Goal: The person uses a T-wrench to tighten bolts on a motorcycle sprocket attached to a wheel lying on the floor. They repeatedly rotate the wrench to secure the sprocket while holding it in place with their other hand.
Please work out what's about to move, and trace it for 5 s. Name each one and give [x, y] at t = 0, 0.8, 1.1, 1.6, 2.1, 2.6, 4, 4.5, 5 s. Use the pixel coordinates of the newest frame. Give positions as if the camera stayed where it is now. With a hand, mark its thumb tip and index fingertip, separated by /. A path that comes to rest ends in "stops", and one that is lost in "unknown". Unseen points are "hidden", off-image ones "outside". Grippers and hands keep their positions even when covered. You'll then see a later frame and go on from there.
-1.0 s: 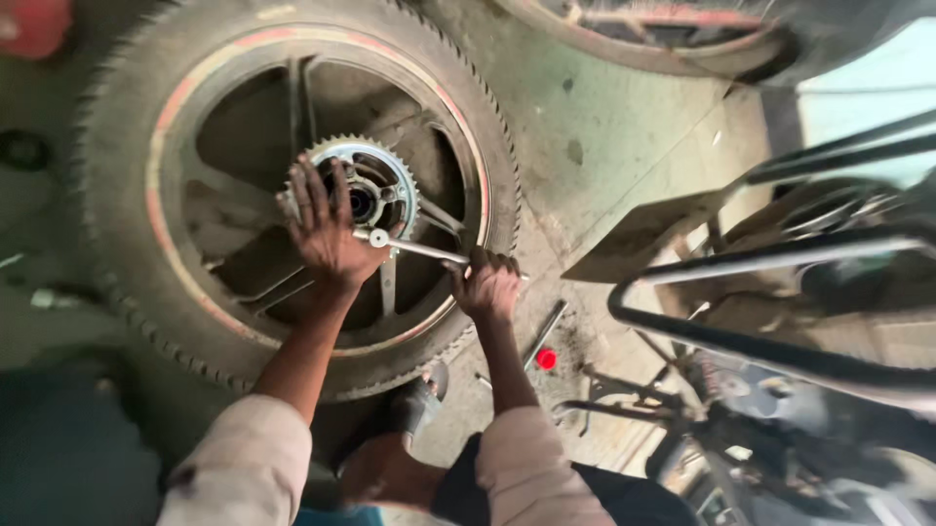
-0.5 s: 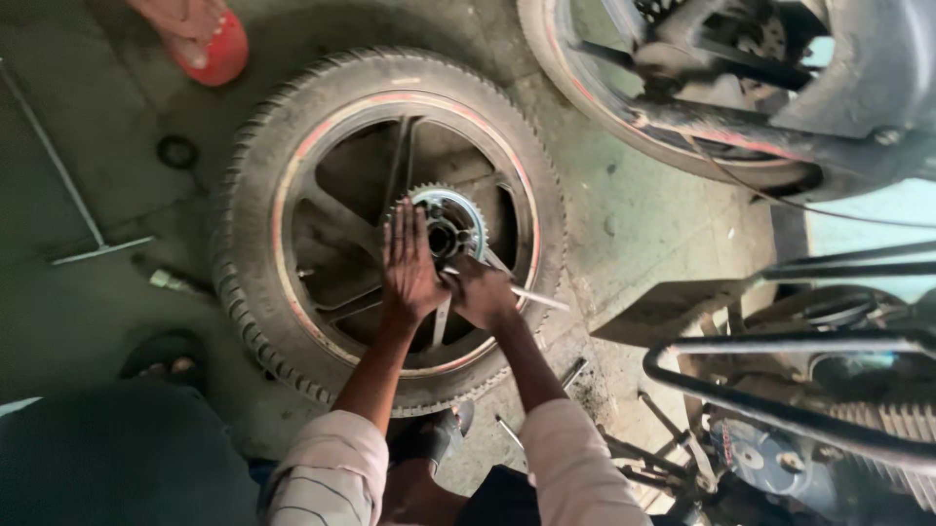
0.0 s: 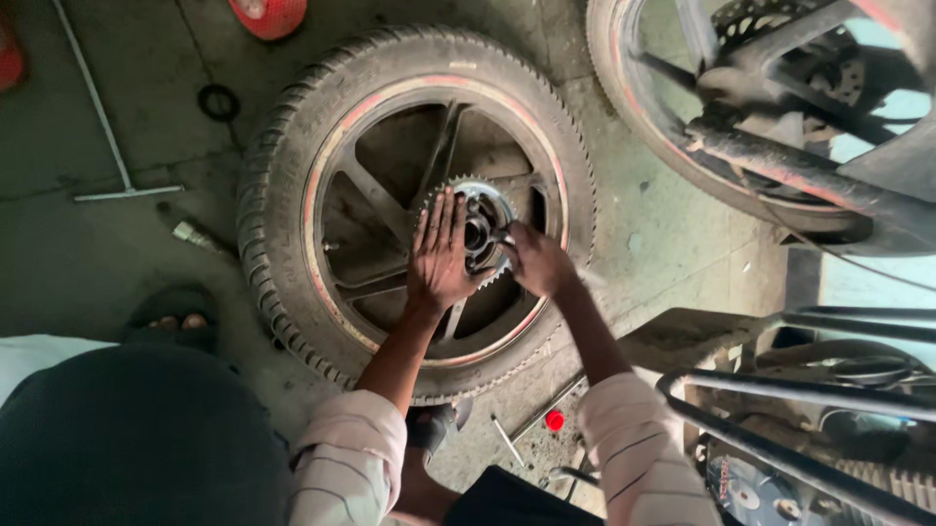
silver sliding T-handle socket wrench: [544, 259] [553, 263] [538, 263] [538, 266] [537, 267] [556, 247] [547, 219] [535, 215] [529, 221]
left hand: [497, 271]/[455, 196] [496, 258]/[463, 186] [491, 269]/[464, 187] [482, 255]/[468, 186] [494, 257]/[473, 186] [500, 254]/[447, 188] [500, 246]/[455, 184] [499, 245]/[463, 179] [489, 251]/[457, 184]
right hand: [508, 249]/[514, 223] [491, 241]/[506, 220] [537, 271]/[548, 270] [551, 272]/[567, 285] [546, 273]/[567, 279] [520, 239]/[534, 215] [496, 229]/[514, 204] [554, 223]/[576, 220] [549, 226]/[575, 230]

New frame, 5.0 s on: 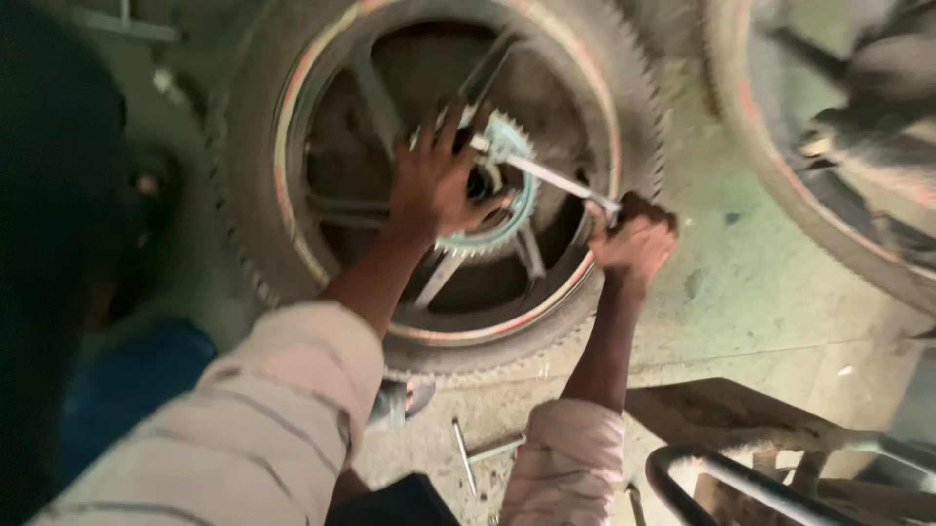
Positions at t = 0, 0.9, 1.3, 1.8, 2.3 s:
silver sliding T-handle socket wrench: [566, 184] [568, 179] [582, 186] [599, 176] [612, 166]
left hand: [502, 202]/[482, 104] [518, 230]/[479, 141] [517, 198]/[486, 129] [510, 170]/[500, 146] [510, 137]/[494, 120]
right hand: [589, 196]/[621, 210] [581, 198]/[619, 210] [584, 192]/[626, 203] [602, 196]/[646, 206] [625, 177]/[667, 193]

